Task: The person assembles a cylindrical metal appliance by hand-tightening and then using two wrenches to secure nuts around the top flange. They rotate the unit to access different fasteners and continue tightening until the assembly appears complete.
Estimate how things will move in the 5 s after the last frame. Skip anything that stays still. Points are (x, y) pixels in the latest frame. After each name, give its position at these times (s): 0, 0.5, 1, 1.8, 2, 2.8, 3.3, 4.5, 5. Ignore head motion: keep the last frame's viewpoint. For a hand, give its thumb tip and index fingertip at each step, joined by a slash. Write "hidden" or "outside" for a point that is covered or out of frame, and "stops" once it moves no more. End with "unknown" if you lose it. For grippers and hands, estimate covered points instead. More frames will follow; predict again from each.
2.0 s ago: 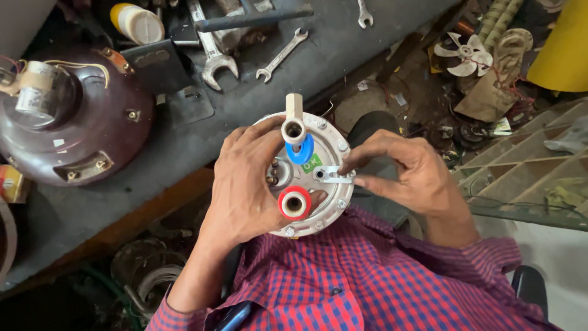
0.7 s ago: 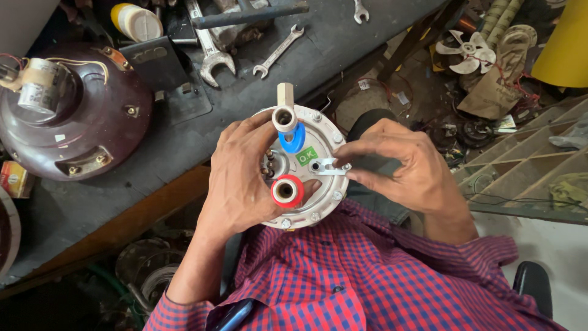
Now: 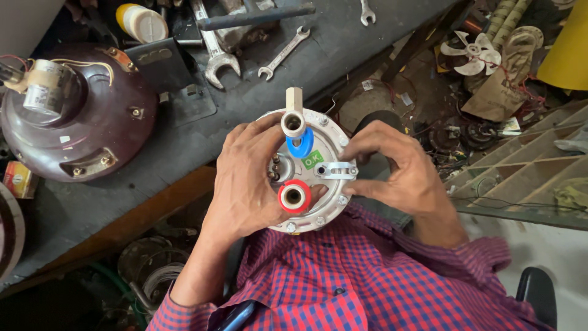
steel cylindrical tank with white flange and red and blue pipe fittings: (296, 172) (297, 172) (297, 172) (297, 172) (298, 170) (296, 171) (300, 171) (307, 170) (310, 169)
left hand: (319, 189)/(300, 129) (320, 188)/(301, 129) (318, 187)/(302, 130) (320, 188)/(302, 130) (322, 187)/(304, 128) (321, 187)/(301, 131) (317, 196)/(304, 130) (319, 193)/(307, 135) (331, 186)/(309, 131)
right hand: (347, 192)/(346, 154) (354, 192)/(355, 142) (374, 169)/(375, 134) (344, 180)/(341, 148) (344, 184)/(340, 147) (344, 181)/(347, 151) (347, 182)/(350, 154) (363, 180)/(353, 163) (361, 160)/(359, 143)

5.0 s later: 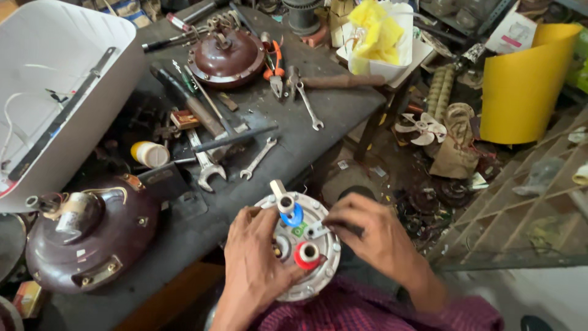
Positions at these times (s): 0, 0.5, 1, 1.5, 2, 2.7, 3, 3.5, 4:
steel cylindrical tank with white flange and red and blue pipe fittings: (292, 246) (293, 260) (288, 268) (291, 268) (291, 264) (289, 270) (287, 266) (288, 272) (288, 270)
silver combination wrench with ring end: (309, 106) (309, 106) (312, 112) (377, 183) (352, 203) (380, 271) (376, 263) (362, 230) (354, 226)
small silver nut: hidden hidden hidden hidden (330, 223) (332, 245) (329, 240) (329, 240) (330, 244)
left hand: (312, 259)/(287, 216) (313, 267)/(276, 221) (310, 270)/(276, 220) (313, 276)/(272, 219) (311, 274)/(270, 219) (304, 280)/(277, 222) (294, 271)/(274, 223) (292, 276)/(275, 225) (293, 275)/(275, 215)
right hand: (335, 232)/(330, 217) (339, 175)/(336, 160) (318, 123)/(320, 117) (405, 164)/(397, 165) (368, 166)/(357, 177) (390, 243)/(395, 236) (390, 233)/(398, 225) (376, 195)/(368, 183) (357, 194)/(358, 185)

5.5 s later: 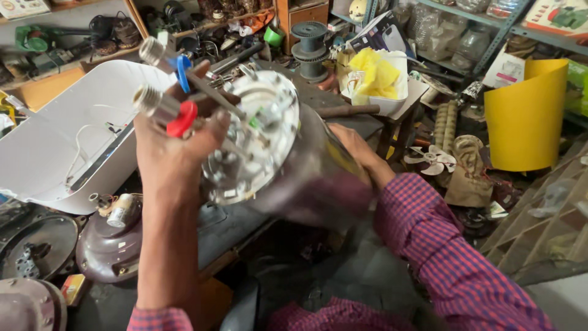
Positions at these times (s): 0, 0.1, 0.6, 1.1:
steel cylindrical tank with white flange and red and blue pipe fittings: (289, 156) (285, 144) (272, 99) (276, 112)
left hand: (222, 119)/(204, 72) (208, 99)/(193, 61) (180, 81)/(178, 76) (197, 110)/(204, 115)
right hand: (325, 142)/(322, 126) (333, 138)/(332, 124) (351, 125)/(351, 112) (339, 133)/(353, 108)

